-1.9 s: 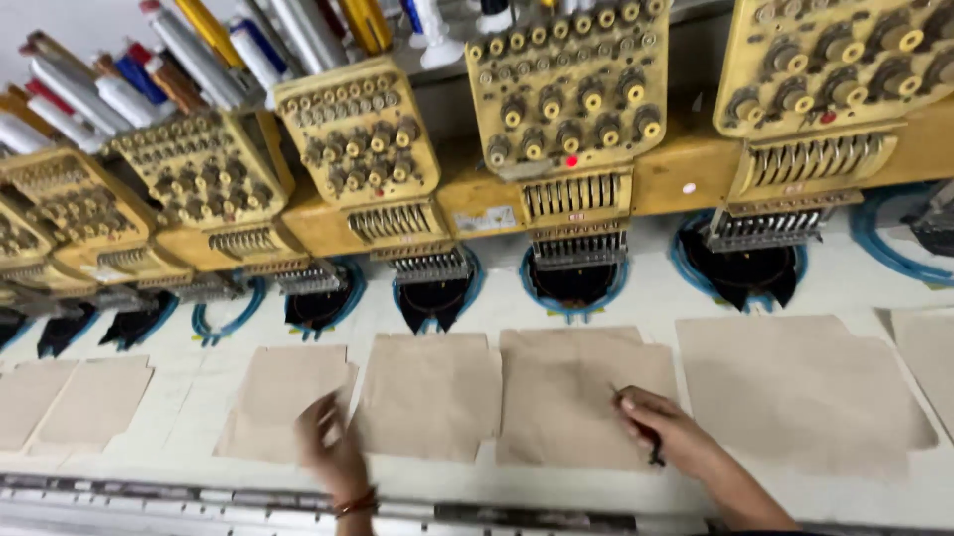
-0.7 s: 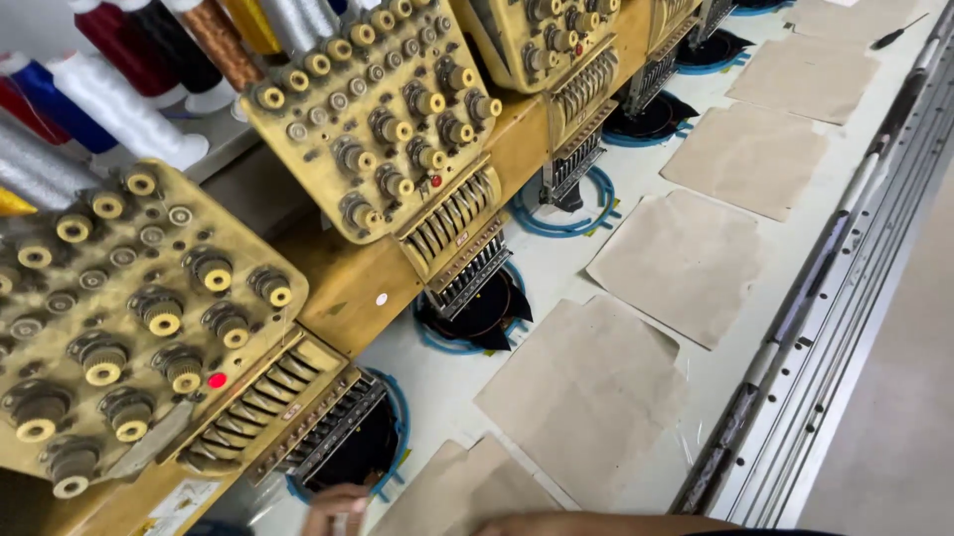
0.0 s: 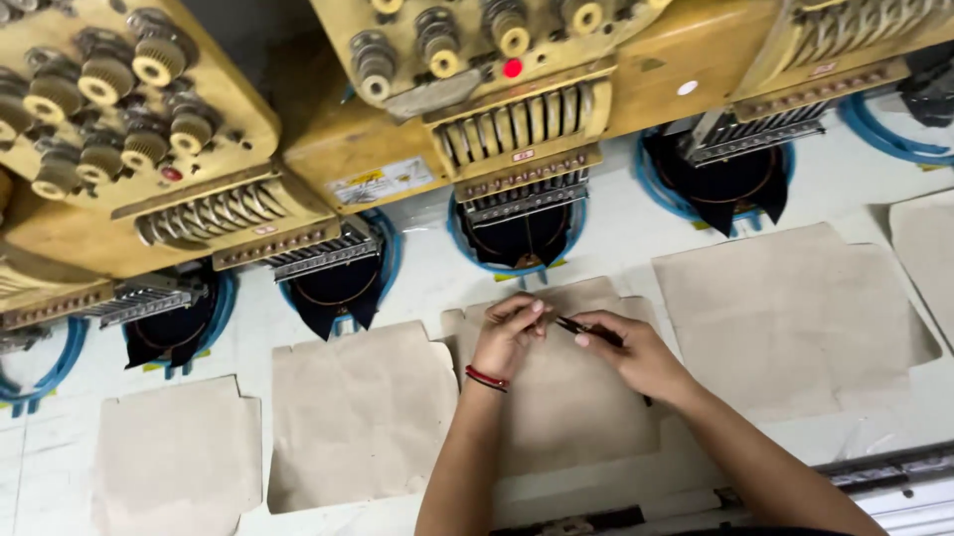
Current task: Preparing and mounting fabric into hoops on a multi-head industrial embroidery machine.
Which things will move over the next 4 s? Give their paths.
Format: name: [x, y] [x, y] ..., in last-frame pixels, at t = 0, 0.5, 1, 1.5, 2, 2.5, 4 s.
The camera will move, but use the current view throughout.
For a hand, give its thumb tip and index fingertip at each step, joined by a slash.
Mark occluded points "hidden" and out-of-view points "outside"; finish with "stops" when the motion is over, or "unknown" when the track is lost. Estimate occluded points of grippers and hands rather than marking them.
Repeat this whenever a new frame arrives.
left hand: [542, 306]/[543, 308] [547, 308]/[547, 307] [518, 214]/[529, 209] [512, 195]/[524, 192] [513, 194]/[526, 192] [531, 218]/[538, 223] [536, 233]/[541, 237]
right hand: [578, 337]/[567, 318] [573, 336]/[553, 308] [547, 201]/[544, 198] [542, 180]/[543, 188] [540, 183]/[539, 195] [536, 222]/[519, 210] [544, 231]/[529, 226]

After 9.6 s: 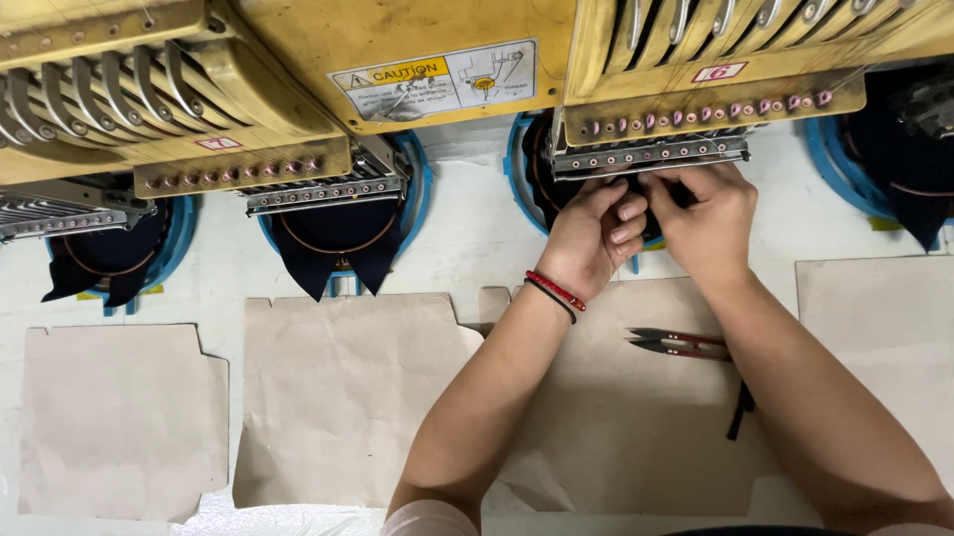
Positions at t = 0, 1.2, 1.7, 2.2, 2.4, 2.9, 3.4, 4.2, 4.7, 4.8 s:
left hand: [626, 183]/[626, 179] [602, 149]/[618, 144] [456, 217]/[455, 209] [669, 184]/[636, 169] [650, 192]/[630, 178] [626, 197]/[625, 190] [620, 188]/[624, 164] [646, 149]/[645, 144] [656, 220]/[651, 180] [659, 219]/[653, 188]

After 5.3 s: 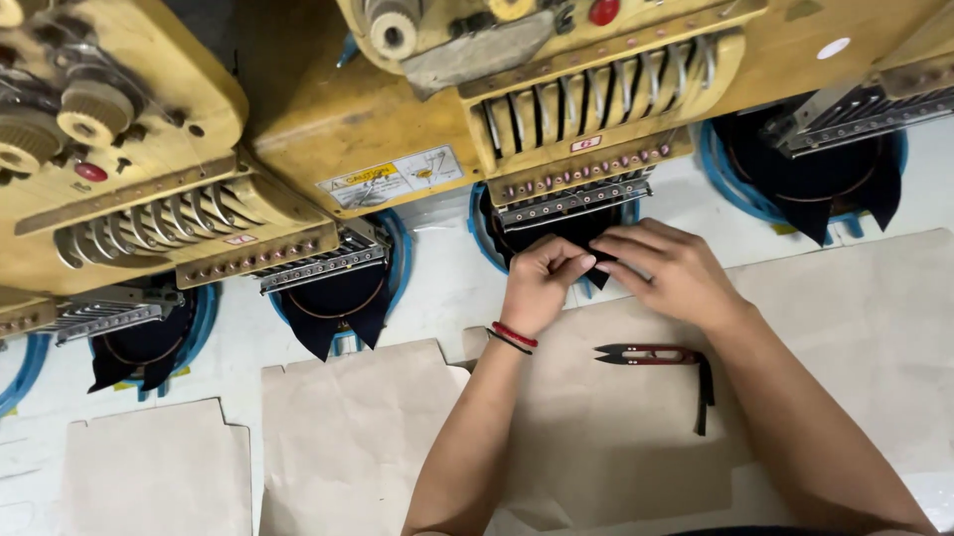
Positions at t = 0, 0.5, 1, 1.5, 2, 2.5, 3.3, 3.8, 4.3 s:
left hand: [591, 257]/[590, 258] [559, 227]/[566, 227] [557, 225]/[553, 236] stops
right hand: [605, 257]/[595, 247] [585, 224]/[588, 219] stops

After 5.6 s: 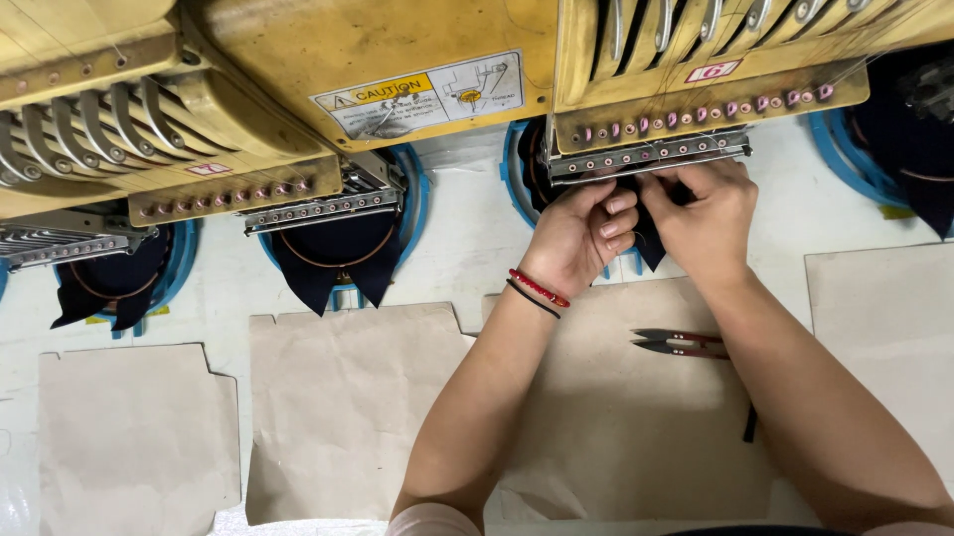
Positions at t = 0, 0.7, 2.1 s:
left hand: [618, 178]/[612, 189] [618, 179]/[613, 190] [568, 167]/[556, 170]
right hand: [647, 176]/[652, 177] [644, 168]/[648, 169] [695, 205]/[688, 194]

